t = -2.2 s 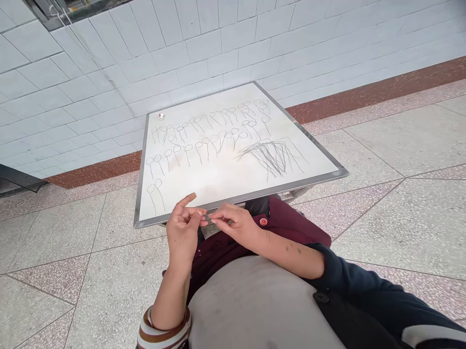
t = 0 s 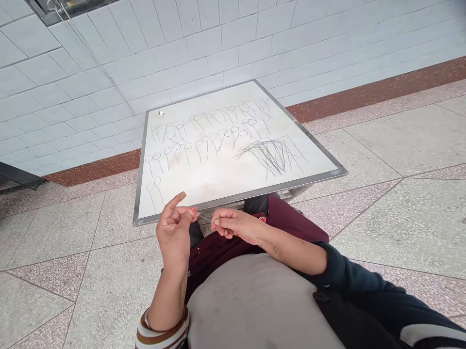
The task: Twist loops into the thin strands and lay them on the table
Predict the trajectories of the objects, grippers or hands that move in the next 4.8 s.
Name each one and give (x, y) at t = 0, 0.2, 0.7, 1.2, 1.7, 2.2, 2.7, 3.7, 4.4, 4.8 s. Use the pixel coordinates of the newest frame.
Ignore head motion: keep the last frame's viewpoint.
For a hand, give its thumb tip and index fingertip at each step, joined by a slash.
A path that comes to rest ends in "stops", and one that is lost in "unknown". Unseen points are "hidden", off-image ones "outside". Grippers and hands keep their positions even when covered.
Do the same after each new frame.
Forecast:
thin dark strand: (205, 216) (206, 219) (206, 223) (210, 229) (207, 223) (216, 212) (239, 172) hidden hidden hidden
left hand: (195, 208)/(185, 194) (192, 209)/(183, 197) (192, 213)/(184, 201) (186, 215)/(179, 205) (187, 212)/(178, 200) (197, 206)/(189, 193) (191, 216)/(189, 209) (194, 222)/(193, 218) (195, 225)/(198, 222) (189, 229)/(193, 227)
right hand: (212, 223)/(214, 229) (215, 226)/(217, 232) (218, 230)/(220, 236) (231, 239)/(233, 244) (226, 227)/(223, 227) (229, 219)/(225, 222) (249, 185)/(247, 189) (247, 175)/(243, 175) (172, 201)/(174, 200) (173, 196)/(173, 194)

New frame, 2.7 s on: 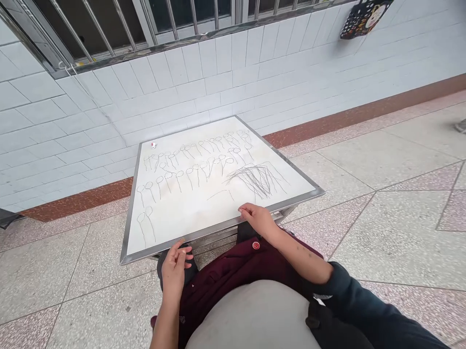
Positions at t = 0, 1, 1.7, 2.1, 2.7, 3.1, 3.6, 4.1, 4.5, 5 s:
thin dark looped strand: (150, 220) (150, 220) (150, 220) (153, 223) (172, 229) (186, 261) (209, 253) (231, 223) (238, 225) (222, 238)
left hand: (186, 247)/(183, 240) (189, 254)/(188, 249) (190, 257)/(193, 254) (184, 262)/(188, 260) (171, 254)/(173, 247) (169, 246)/(165, 236) (198, 240)/(193, 231) (227, 220)/(216, 207) (233, 223)/(224, 207) (213, 244)/(204, 228)
right hand: (241, 211)/(239, 214) (238, 201)/(235, 201) (165, 232)/(168, 230) (166, 226)/(166, 224) (189, 240)/(194, 244) (196, 262)/(202, 264) (209, 250)/(209, 251) (228, 226)/(228, 226) (235, 228)/(235, 227) (225, 242)/(224, 243)

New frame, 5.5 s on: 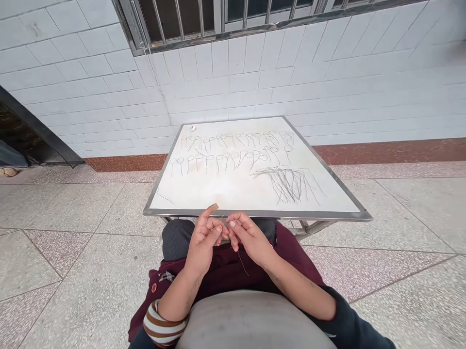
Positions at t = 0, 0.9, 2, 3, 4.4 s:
thin dark looped strand: (230, 233) (230, 236) (225, 238) (235, 220) (237, 219)
left hand: (221, 226)/(217, 208) (222, 241)/(220, 218) (222, 236)/(222, 218) (231, 220)/(232, 206) (229, 227)/(231, 210)
right hand: (231, 222)/(228, 224) (246, 230)/(239, 234) (237, 234)/(230, 238) (242, 222)/(236, 222) (239, 221)/(238, 225)

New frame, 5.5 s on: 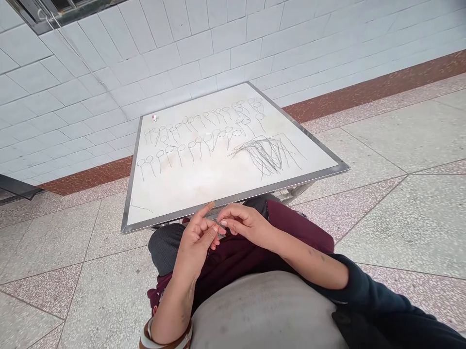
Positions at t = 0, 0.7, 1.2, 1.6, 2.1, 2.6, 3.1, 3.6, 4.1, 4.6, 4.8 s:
thin dark looped strand: (219, 225) (219, 220) (221, 221) (219, 218) (220, 223) (218, 223) (216, 224) (210, 225) (210, 222) (209, 221) (215, 210)
left hand: (219, 224)/(213, 204) (211, 229)/(205, 208) (220, 221)/(212, 197) (216, 217)/(208, 198) (218, 220)/(209, 200) (217, 219)/(208, 201) (210, 218)/(202, 204) (196, 218)/(187, 205) (175, 216)/(165, 205) (194, 210)/(185, 196) (193, 204)/(185, 191)
right hand: (223, 222)/(220, 226) (230, 209)/(231, 215) (223, 218)/(222, 222) (224, 218)/(223, 219) (221, 225)/(223, 228) (222, 226)/(221, 230) (221, 226)/(221, 232) (225, 228)/(227, 233) (247, 221)/(248, 227) (226, 229)/(224, 230) (232, 218)/(231, 223)

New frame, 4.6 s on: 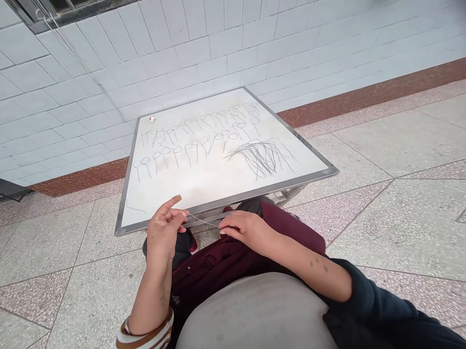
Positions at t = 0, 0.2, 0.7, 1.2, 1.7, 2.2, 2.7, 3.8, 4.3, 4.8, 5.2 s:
thin dark looped strand: (204, 222) (210, 211) (243, 162) hidden hidden hidden hidden hidden hidden hidden hidden
thin dark looped strand: (136, 209) (136, 209) (136, 209) (136, 209) (134, 206) (176, 200) (208, 196) (205, 199) (200, 206) (203, 213) (200, 213)
left hand: (189, 211)/(181, 197) (188, 205)/(180, 193) (184, 221)/(181, 215) (145, 225)/(133, 218) (144, 216)/(126, 209) (169, 217)/(155, 207) (205, 226)/(194, 210) (205, 221)/(203, 206) (203, 221)/(183, 205) (202, 220)/(185, 204) (196, 216)/(182, 200)
right hand: (221, 230)/(219, 231) (227, 219)/(226, 224) (251, 175)/(249, 178) (233, 179)/(232, 179) (221, 194)/(220, 194) (214, 196)/(212, 197) (206, 196)/(205, 195) (207, 202)/(205, 205) (208, 202)/(195, 206) (207, 204)/(200, 204) (203, 209)/(196, 208)

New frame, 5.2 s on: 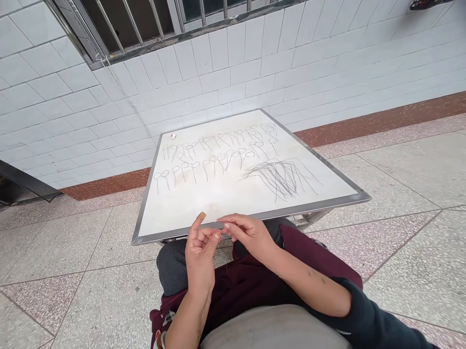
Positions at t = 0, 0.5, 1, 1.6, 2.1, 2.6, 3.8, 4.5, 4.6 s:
thin dark looped strand: (221, 229) (225, 221) (231, 220) (232, 230) (233, 232) (227, 247) (236, 237) (228, 244) (227, 244)
left hand: (218, 232)/(203, 214) (216, 235)/(206, 211) (206, 244)/(201, 221) (229, 236)/(225, 213) (228, 247)/(227, 217) (218, 267)/(224, 235) (233, 233)/(224, 208) (220, 250)/(224, 222) (214, 251)/(217, 224)
right hand: (225, 225)/(217, 223) (231, 219)/(221, 221) (247, 209)/(233, 213) (244, 218)/(235, 221) (244, 223)/(234, 225) (241, 234)/(230, 241) (239, 234)/(233, 237) (243, 235)/(235, 242) (246, 231)/(238, 237)

